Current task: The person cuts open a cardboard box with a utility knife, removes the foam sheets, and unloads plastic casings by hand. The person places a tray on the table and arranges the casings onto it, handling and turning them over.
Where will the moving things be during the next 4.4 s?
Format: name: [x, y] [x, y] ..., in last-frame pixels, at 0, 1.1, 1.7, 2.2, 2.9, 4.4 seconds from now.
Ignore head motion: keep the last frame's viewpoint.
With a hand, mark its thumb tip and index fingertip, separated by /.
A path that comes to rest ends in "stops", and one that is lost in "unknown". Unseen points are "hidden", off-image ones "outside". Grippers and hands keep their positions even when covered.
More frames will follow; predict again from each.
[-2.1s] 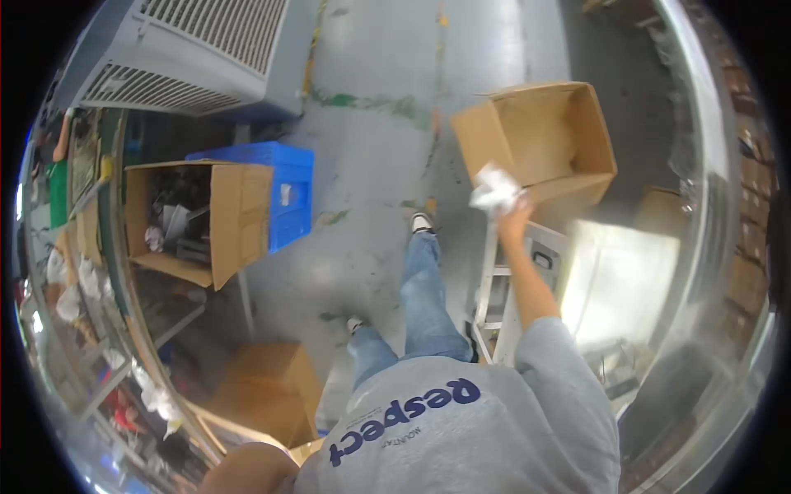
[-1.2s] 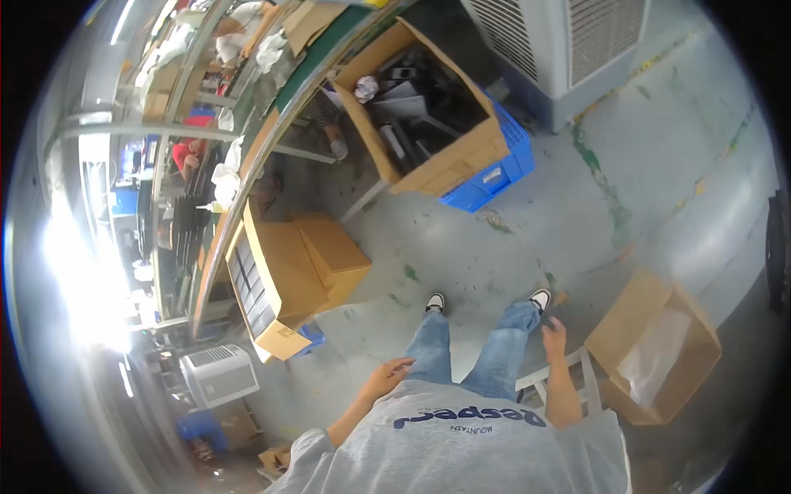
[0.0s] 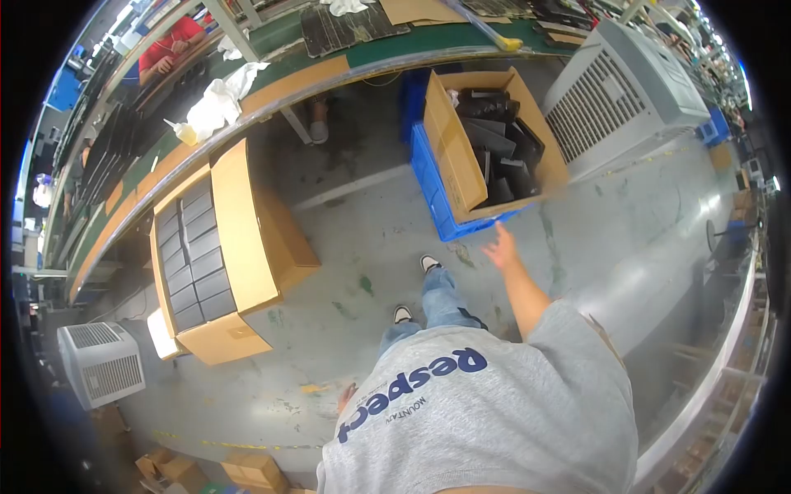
cardboard box of jumbled black parts: [494, 140] [494, 153] [484, 154] stops
left hand: [348, 405]/[350, 392] [413, 210]/[410, 207] [386, 300]/[383, 296] [380, 311]/[379, 308] [383, 329]/[382, 327] [386, 439]/[392, 437]
right hand: [496, 222]/[500, 228] [515, 215]/[512, 215] [484, 207]/[476, 215] [482, 164]/[484, 155] [499, 136]/[509, 131] [252, 355]/[241, 352]

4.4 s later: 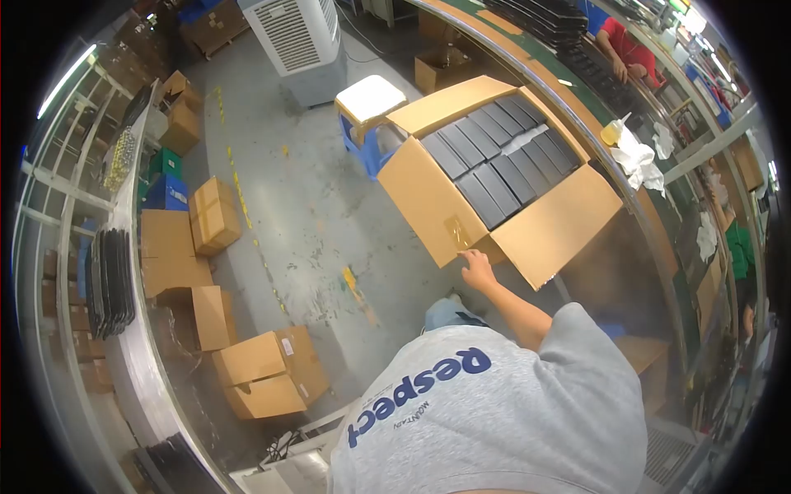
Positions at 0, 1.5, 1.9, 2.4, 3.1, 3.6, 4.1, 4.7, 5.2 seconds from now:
left hand: [364, 399]/[365, 401] [292, 174]/[294, 177] [281, 176]/[282, 181] [320, 122]/[322, 128] [357, 81]/[357, 85] [438, 28]/[442, 29] [477, 22]/[484, 20] [480, 34]/[484, 29] [461, 22]/[464, 26]
right hand: [465, 271]/[462, 253] [381, 120]/[390, 116] [391, 112]/[397, 108] [431, 106]/[436, 102] [445, 118]/[460, 115] [445, 124]/[453, 125] [447, 59]/[454, 60] outside outside

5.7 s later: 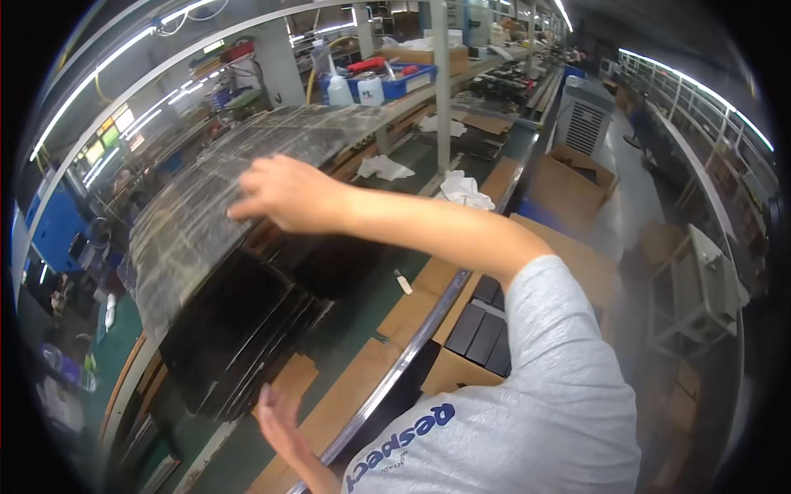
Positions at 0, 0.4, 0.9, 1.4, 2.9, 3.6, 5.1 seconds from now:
flat tape-covered dark tray: [229, 204] [306, 282] [384, 355] [340, 400] [348, 393] [337, 394] [337, 394]
left hand: [261, 407]/[266, 386] [253, 412]/[243, 387] [358, 436]/[346, 426] [317, 472]/[293, 468] [323, 412]/[309, 402] [328, 422]/[317, 410] [396, 436]/[380, 416]
right hand: [268, 206]/[238, 210] [403, 344]/[376, 349] [486, 304]/[482, 310] [442, 364]/[441, 355] [388, 423]/[388, 419] [421, 450]/[416, 452] [595, 467]/[590, 464]

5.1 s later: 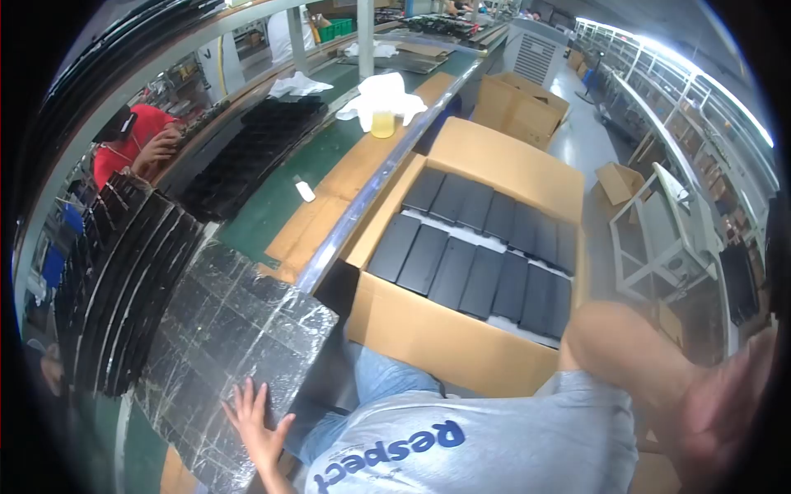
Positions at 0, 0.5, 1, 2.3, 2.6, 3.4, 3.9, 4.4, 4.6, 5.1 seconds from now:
black plastic casing: [393, 247] [393, 247] [393, 247] [339, 213] [184, 370] [164, 412] [156, 412] stops
black plastic casing: [423, 259] [423, 259] [423, 259] [380, 213] [207, 320] [173, 377] [165, 386] stops
left hand: [290, 420]/[259, 387] [288, 413]/[263, 381] [390, 258]/[378, 241] [313, 250]/[310, 234] [172, 389]/[170, 384] [166, 426]/[148, 417] [145, 409]/[135, 400] [144, 400]/[141, 396] [142, 407]/[137, 404] outside/[196, 480]

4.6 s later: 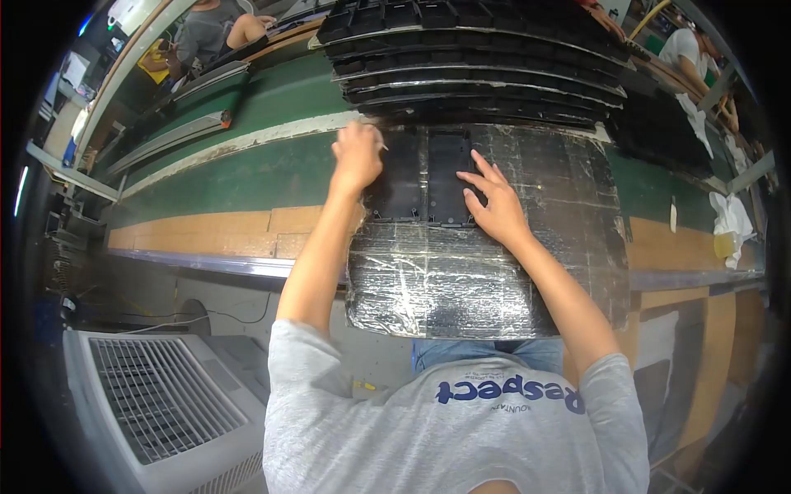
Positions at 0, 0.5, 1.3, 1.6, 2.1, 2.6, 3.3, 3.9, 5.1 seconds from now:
black plastic casing: [450, 178] [450, 178] [433, 171] stops
black plastic casing: hidden hidden hidden hidden [642, 381] [646, 383] [655, 400] [567, 193] [467, 166]
black plastic casing: [642, 408] [642, 408] [642, 408] [642, 408] [642, 408] [642, 408] [657, 406] [585, 195] [513, 168]
left hand: [374, 149]/[373, 143] [349, 311]/[368, 286] [381, 219]/[371, 165] [375, 221]/[362, 164] [520, 315]/[537, 278] [555, 328]/[571, 298] [565, 335]/[582, 304] [526, 294]/[536, 259] [479, 217]/[484, 208]
right hand: [468, 193]/[463, 174] [468, 192]/[464, 170] [453, 180]/[459, 150] [589, 219]/[593, 187] [664, 378]/[676, 378] [663, 382]/[674, 371] [672, 396]/[681, 386] [609, 249]/[608, 240] [525, 225]/[509, 219]

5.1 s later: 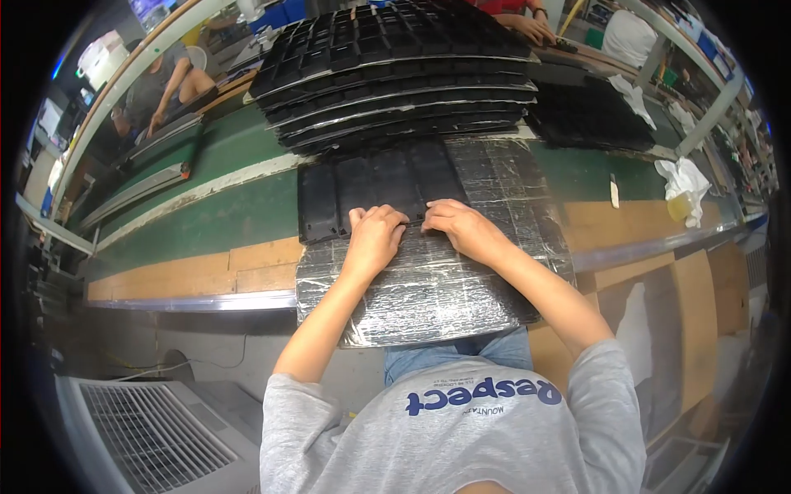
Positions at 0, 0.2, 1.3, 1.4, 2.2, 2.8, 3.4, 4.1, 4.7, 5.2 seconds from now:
black plastic casing: [657, 282] [657, 282] [657, 282] [664, 280] [696, 294] [523, 198] [474, 180] [467, 179] stops
black plastic casing: hidden hidden hidden hidden hidden hidden hidden hidden [667, 287] [524, 174]
left hand: [402, 229]/[405, 221] [415, 227]/[417, 207] [497, 282]/[500, 273] [512, 281]/[515, 272] [504, 303]/[510, 291] [528, 229]/[502, 184] [460, 215]/[456, 182] [426, 234]/[434, 201] [443, 236]/[443, 202] [459, 293]/[468, 274]
right hand: [445, 229]/[428, 226] [460, 245]/[440, 239] [649, 306]/[657, 283] [659, 302]/[669, 281] [718, 288]/[724, 286] [534, 154]/[537, 145] [496, 183]/[493, 162] [578, 215]/[580, 198] [676, 307]/[685, 304] [522, 213]/[515, 192]

